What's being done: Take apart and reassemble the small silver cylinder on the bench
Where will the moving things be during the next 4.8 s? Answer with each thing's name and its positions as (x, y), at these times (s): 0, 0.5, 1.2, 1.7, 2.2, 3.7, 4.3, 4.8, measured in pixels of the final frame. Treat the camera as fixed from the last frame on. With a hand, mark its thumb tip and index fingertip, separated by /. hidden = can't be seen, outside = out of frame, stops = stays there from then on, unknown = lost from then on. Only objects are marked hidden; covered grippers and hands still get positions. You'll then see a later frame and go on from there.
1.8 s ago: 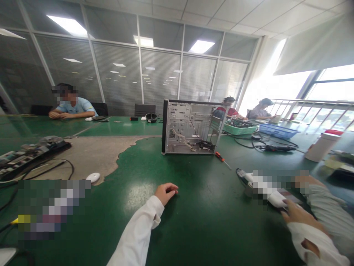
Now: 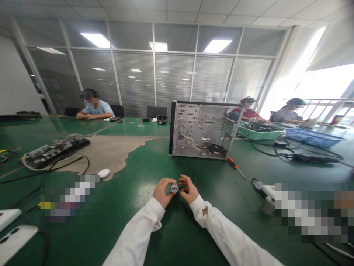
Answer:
small silver cylinder: (174, 189) (173, 185) (165, 180) (174, 187) (177, 182) (171, 179) (173, 183) (173, 189)
left hand: (174, 192)/(176, 184) (174, 190)/(170, 176) (162, 175)/(164, 178) (171, 180)/(171, 182) (170, 179)/(173, 182) (164, 180)/(178, 183) (177, 191)/(169, 179) (177, 203)/(174, 180)
right hand: (183, 194)/(181, 176) (182, 193)/(180, 177) (180, 192)/(178, 181) (178, 196)/(174, 182) (180, 188)/(182, 180) (184, 189)/(185, 175) (182, 185)/(179, 182) (178, 197)/(175, 185)

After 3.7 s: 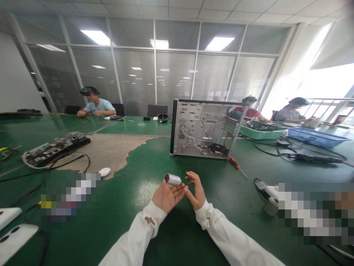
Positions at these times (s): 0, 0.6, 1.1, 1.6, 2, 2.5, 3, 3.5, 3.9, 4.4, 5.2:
small silver cylinder: (173, 180) (174, 183) (175, 189) (175, 189) (175, 189) (168, 184) (167, 184) (167, 184) (180, 194) (213, 210) (312, 240)
tiny dark metal cap: hidden hidden hidden (176, 183) (175, 180) (178, 184) (181, 188) stops
left hand: (166, 180)/(180, 183) (179, 191)/(170, 178) (178, 203)/(175, 179) (177, 198)/(175, 188) (177, 197)/(175, 187) (168, 191)/(166, 181) (168, 191)/(166, 181) (167, 191)/(166, 182) (175, 201)/(179, 193) (181, 201)/(185, 198) (176, 196)/(180, 194)
right hand: (186, 189)/(187, 175) (184, 184)/(181, 182) (179, 196)/(177, 185) (179, 189)/(176, 184) (178, 181)/(175, 180) (184, 189)/(182, 184) (195, 189)/(187, 181) (194, 188)/(188, 177) (185, 200)/(180, 187) (214, 218)/(214, 201) (221, 220)/(212, 205)

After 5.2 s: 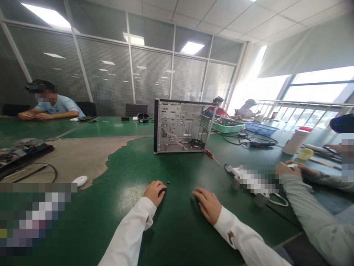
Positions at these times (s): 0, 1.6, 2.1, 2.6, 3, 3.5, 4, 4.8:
small silver cylinder: (236, 183) (236, 183) (236, 183) (236, 183) (229, 179) (161, 177) stops
right hand: (203, 202)/(195, 192) (265, 191)/(264, 188) (266, 193)/(264, 189) (249, 185)/(250, 179) (226, 180)/(225, 172) (162, 183)/(163, 165) (169, 179)/(167, 168) (169, 179)/(166, 170)

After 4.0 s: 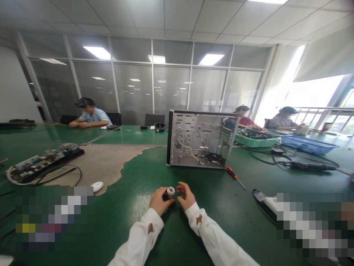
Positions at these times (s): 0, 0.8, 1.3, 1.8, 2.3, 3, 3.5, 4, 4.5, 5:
small silver cylinder: (171, 193) (169, 195) (168, 192) (167, 192) (169, 196) (175, 194) stops
left hand: (172, 202)/(171, 191) (172, 201)/(171, 189) (171, 198)/(165, 185) (165, 190)/(165, 185) (166, 191)/(168, 190) (167, 193)/(167, 192) (172, 202)/(171, 196) (174, 200)/(172, 200) (172, 198)/(170, 190) (169, 194)/(169, 190)
right hand: (180, 199)/(179, 184) (180, 198)/(178, 188) (180, 198)/(178, 188) (173, 204)/(173, 186) (173, 205)/(171, 188) (173, 199)/(174, 189) (174, 196)/(180, 193) (177, 192)/(182, 188) (179, 191)/(179, 186) (179, 192)/(181, 189)

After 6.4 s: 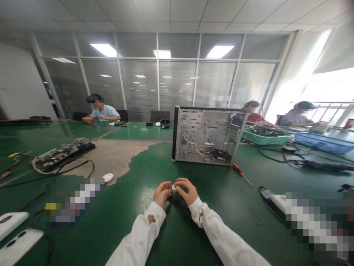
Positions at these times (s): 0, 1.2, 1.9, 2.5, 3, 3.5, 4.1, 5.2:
small silver cylinder: (175, 192) (175, 191) (175, 191) (175, 191) (175, 189) (196, 194) (292, 226) hidden
tiny dark metal cap: (175, 185) (188, 193) (188, 193) (188, 193) (188, 193) (188, 193) (188, 193) hidden
right hand: (178, 188)/(175, 185) (204, 194)/(198, 190) (204, 194)/(198, 190) (203, 192)/(198, 186) (177, 195)/(177, 182) (195, 198)/(196, 184) (289, 221)/(293, 217) (273, 207)/(267, 206)

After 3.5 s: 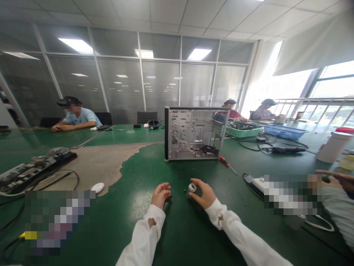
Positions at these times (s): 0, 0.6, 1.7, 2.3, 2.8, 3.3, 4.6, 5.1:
small silver cylinder: (293, 221) hidden hidden hidden hidden hidden (177, 185) (178, 185)
small silver cylinder: (192, 190) (270, 202) hidden (267, 203) (267, 203) (267, 203) hidden hidden
left hand: (169, 192)/(168, 184) (169, 191)/(169, 184) (170, 191)/(169, 184) (170, 191)/(169, 184) (169, 191)/(168, 184) (169, 191)/(169, 184) (177, 189)/(175, 179) (178, 188)/(178, 181)
right hand: (192, 194)/(192, 181) (268, 198)/(270, 195) (255, 189)/(251, 189) (276, 193)/(272, 197) unknown

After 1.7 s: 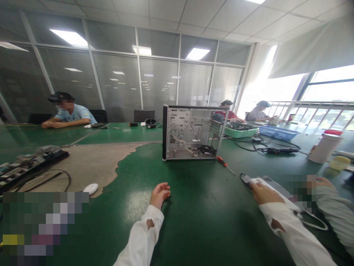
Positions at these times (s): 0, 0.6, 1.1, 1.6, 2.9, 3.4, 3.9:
left hand: (168, 192)/(167, 185) (168, 192)/(167, 185) (167, 192)/(167, 185) (168, 192)/(167, 185) (175, 190)/(174, 180) (177, 189)/(177, 181) (171, 186)/(168, 180)
right hand: (254, 190)/(249, 190) (274, 193)/(270, 197) unknown

